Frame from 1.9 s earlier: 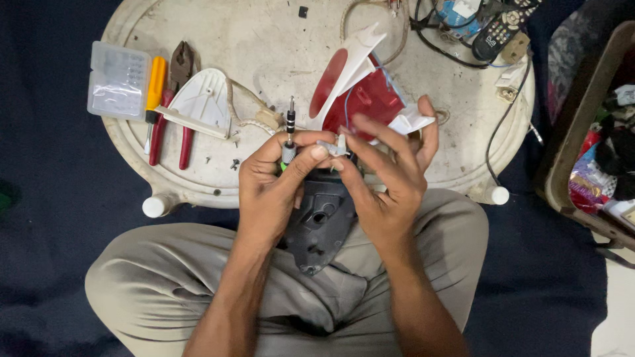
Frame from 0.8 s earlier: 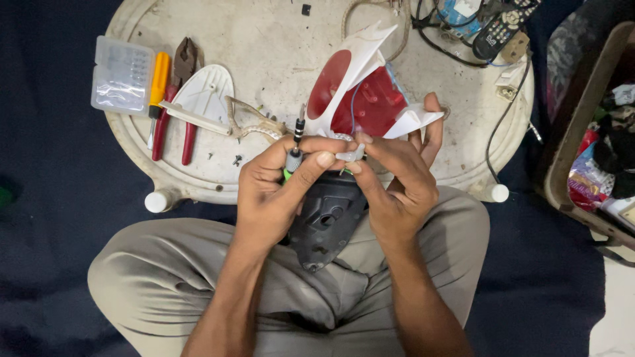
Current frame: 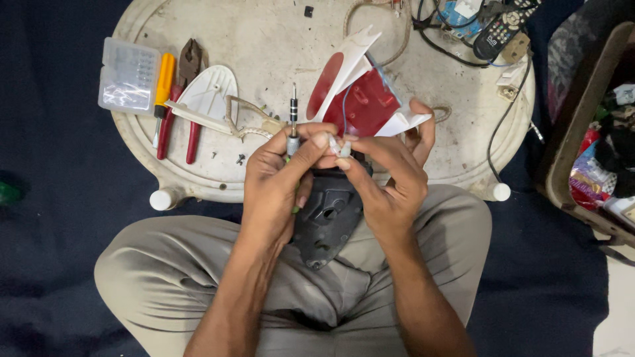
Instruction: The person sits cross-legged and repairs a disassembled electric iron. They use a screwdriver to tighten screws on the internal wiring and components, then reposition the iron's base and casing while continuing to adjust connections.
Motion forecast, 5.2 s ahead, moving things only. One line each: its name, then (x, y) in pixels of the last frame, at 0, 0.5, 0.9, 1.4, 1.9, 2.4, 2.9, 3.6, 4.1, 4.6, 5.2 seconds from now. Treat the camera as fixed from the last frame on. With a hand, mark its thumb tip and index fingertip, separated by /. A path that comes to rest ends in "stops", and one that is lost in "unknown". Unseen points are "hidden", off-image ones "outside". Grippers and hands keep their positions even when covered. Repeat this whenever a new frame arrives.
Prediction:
green-handled screwdriver: (293, 152) (289, 149) (285, 147) (293, 158) (284, 160) (287, 158) (272, 151) (289, 159) (278, 159) (283, 159) (288, 164)
red and white iron casing: (355, 93) (356, 89) (351, 90) (351, 87) (343, 89) stops
wire bundle with white connector caps: (340, 148) (341, 143) (337, 144) (347, 137) (330, 135) (335, 138) (329, 142) (334, 142) (327, 141) (336, 142) (329, 143)
left hand: (319, 139)/(329, 129) (324, 135)/(329, 134) (319, 131)/(319, 140) (335, 149)/(337, 127) (317, 139)/(308, 137) (319, 139)/(328, 124) (313, 133)/(312, 128) (324, 147)/(327, 132) (316, 144)/(312, 137) (316, 143)/(325, 132) (321, 145)/(321, 129)
right hand: (342, 159)/(353, 143) (339, 157)/(350, 138) (327, 166)/(344, 140) (343, 151)/(353, 127) (327, 144)/(332, 130) (336, 149)/(341, 138) (327, 151)/(332, 140) (334, 151)/(341, 139) (325, 151)/(336, 134) (334, 151)/(344, 141) (327, 152)/(339, 137)

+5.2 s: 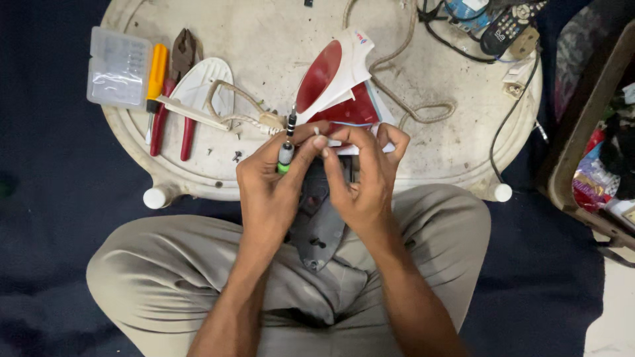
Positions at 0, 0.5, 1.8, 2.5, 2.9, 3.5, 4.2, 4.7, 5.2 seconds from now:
green-handled screwdriver: (285, 162) (265, 159) (268, 154) (292, 160) (273, 151) (254, 148) (269, 147) (279, 150) (283, 147)
wire bundle with white connector caps: (326, 141) (318, 147) (318, 146) (331, 142) (312, 138) (304, 143) (318, 146) (320, 144) (330, 147)
left hand: (319, 143)/(318, 126) (310, 139)/(304, 130) (308, 140)/(307, 134) (322, 145)/(325, 126) (306, 134)/(310, 121) (296, 132)/(293, 133) (307, 141)/(312, 133) (311, 141)/(323, 127) (325, 133)/(320, 136)
right hand: (325, 150)/(337, 135) (318, 155)/(328, 140) (316, 153)/(325, 138) (327, 152)/(354, 133) (312, 147)/(317, 132) (312, 150)/(315, 145) (318, 149)/(324, 145) (323, 148)/(331, 143) (321, 153)/(333, 151)

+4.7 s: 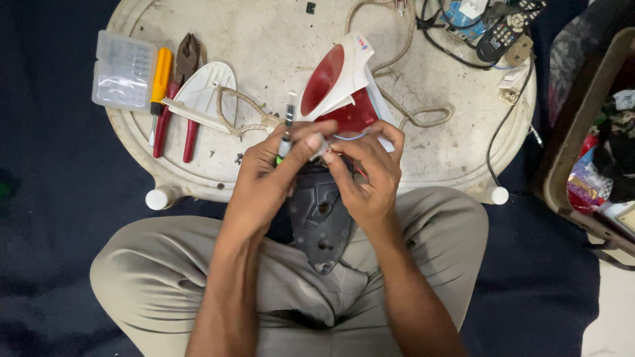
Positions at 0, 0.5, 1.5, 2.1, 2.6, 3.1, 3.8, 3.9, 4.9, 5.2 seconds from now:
green-handled screwdriver: (283, 154) (286, 151) (273, 142) (269, 145) (278, 146) (270, 151) (276, 144) (278, 144) (264, 143) (281, 152)
red and white iron casing: (343, 89) (343, 94) (348, 96) (344, 92) (347, 93) (356, 92) (348, 91) (348, 90) (340, 94) (330, 99)
wire bundle with white connector caps: (323, 148) (334, 153) (324, 139) (316, 134) (323, 143) (335, 143) (330, 141) (330, 141) (315, 141) (322, 152)
left hand: (315, 145)/(326, 132) (328, 138)/(323, 140) (309, 123)/(311, 122) (297, 121)/(303, 130) (297, 134)/(312, 117) (309, 132)/(312, 122) (305, 126)/(313, 125) (307, 128)/(316, 125) (295, 122)/(300, 118) (318, 138)/(321, 126)
right hand: (325, 152)/(334, 147) (324, 157)/(335, 155) (327, 158)/(349, 128) (336, 157)/(345, 129) (339, 147)/(349, 129) (336, 150)/(359, 125) (346, 140)/(346, 132) (350, 138)/(347, 130) (345, 146)/(347, 134) (327, 157)/(337, 135)

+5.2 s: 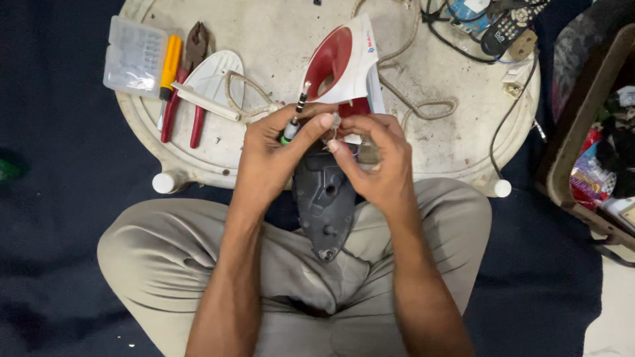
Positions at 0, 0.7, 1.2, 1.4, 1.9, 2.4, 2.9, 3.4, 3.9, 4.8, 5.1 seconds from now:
green-handled screwdriver: (288, 136) (296, 144) (295, 145) (295, 147) (294, 145) (285, 139) (292, 137) (284, 139) (295, 131) (290, 116) (292, 125)
red and white iron casing: (343, 69) (328, 72) (330, 71) (329, 71) (358, 64) (358, 64) (358, 64) (358, 64) (358, 64) (358, 64) (385, 41)
dark grey iron base cover: (325, 198) (327, 195) (327, 192) (325, 193) (326, 200) (345, 200) (377, 190) (385, 182) (372, 176) (407, 168) (407, 168)
metal iron soleplate: hidden hidden hidden hidden hidden (317, 178) (324, 166) (325, 161) (328, 161) (327, 154) (330, 145)
wire bundle with white connector caps: (334, 124) (322, 121) (335, 120) (334, 120) (374, 94) stops
left hand: (325, 122)/(328, 110) (325, 141)/(317, 126) (323, 154)/(308, 121) (323, 154)/(309, 133) (322, 135)/(311, 136) (311, 130)/(318, 137) (312, 129)/(311, 124) (298, 142)/(296, 126) (313, 126)/(306, 122) (295, 112)/(289, 95) (305, 131)/(302, 115)
right hand: (333, 142)/(344, 119) (345, 135)/(350, 127) (355, 139)/(356, 127) (350, 135)/(353, 119) (334, 158)/(344, 139) (319, 182)/(355, 120) (373, 154)/(364, 130) (382, 141)/(381, 116) (362, 151)/(367, 135) (326, 146)/(332, 124) (340, 134)/(350, 120)

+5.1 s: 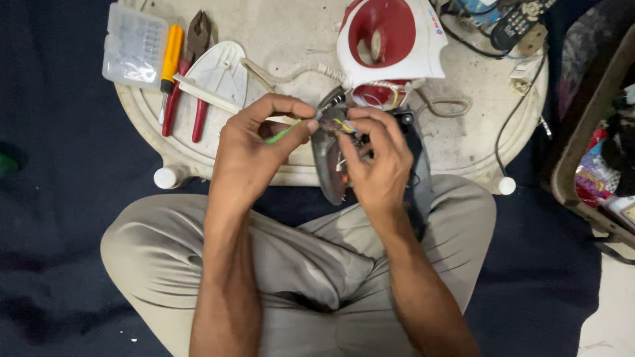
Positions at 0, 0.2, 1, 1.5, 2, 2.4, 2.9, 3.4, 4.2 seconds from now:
green-handled screwdriver: (295, 127) (306, 116) (276, 105) (299, 89) (284, 74) (274, 71) (281, 73) (279, 70) (287, 76)
red and white iron casing: (389, 46) (406, 33) (379, 50) stops
dark grey iron base cover: (412, 169) (412, 169) (376, 139) (348, 146) stops
metal iron soleplate: (332, 147) (329, 128) (319, 98) (321, 93) (303, 101) (299, 103) (300, 104) (299, 103) (303, 116)
left hand: (308, 132)/(305, 116) (311, 132)/(311, 105) (300, 114)/(286, 101) (313, 109)/(308, 68) (297, 102)/(295, 54) (290, 100)/(290, 55) (293, 103)/(298, 63) (292, 101)/(297, 60) (291, 108)/(313, 68)
right hand: (343, 135)/(352, 122) (342, 128)/(355, 114) (307, 140)/(338, 106) (302, 138)/(332, 106) (286, 145)/(313, 113) (284, 147)/(313, 114) (286, 147)/(316, 118) (287, 147)/(317, 116) (291, 150)/(319, 116)

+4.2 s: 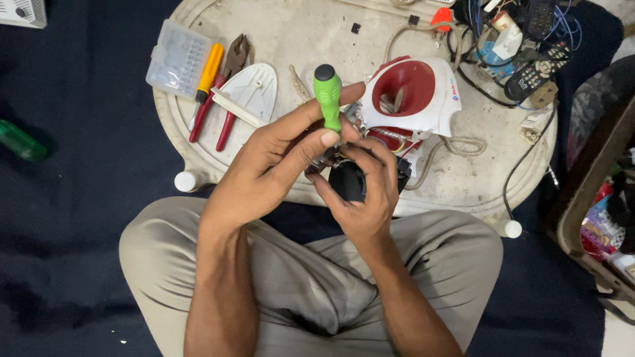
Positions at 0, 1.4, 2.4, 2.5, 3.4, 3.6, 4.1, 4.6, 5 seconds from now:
green-handled screwdriver: (330, 111) (330, 104) (329, 106) (326, 103) (329, 111) (336, 116) (343, 118) (331, 131) (346, 121)
metal iron soleplate: (332, 145) (336, 137) (335, 142) (335, 140) (335, 146) (334, 152) (336, 146) (339, 139) (345, 140)
left hand: (330, 139)/(355, 106) (328, 135)/(349, 93) (332, 138)/(341, 98) (330, 135)/(339, 98) (333, 143)/(341, 110) (341, 145)/(343, 117) (353, 144)/(334, 118) (356, 140)/(327, 113) (347, 143)/(344, 114)

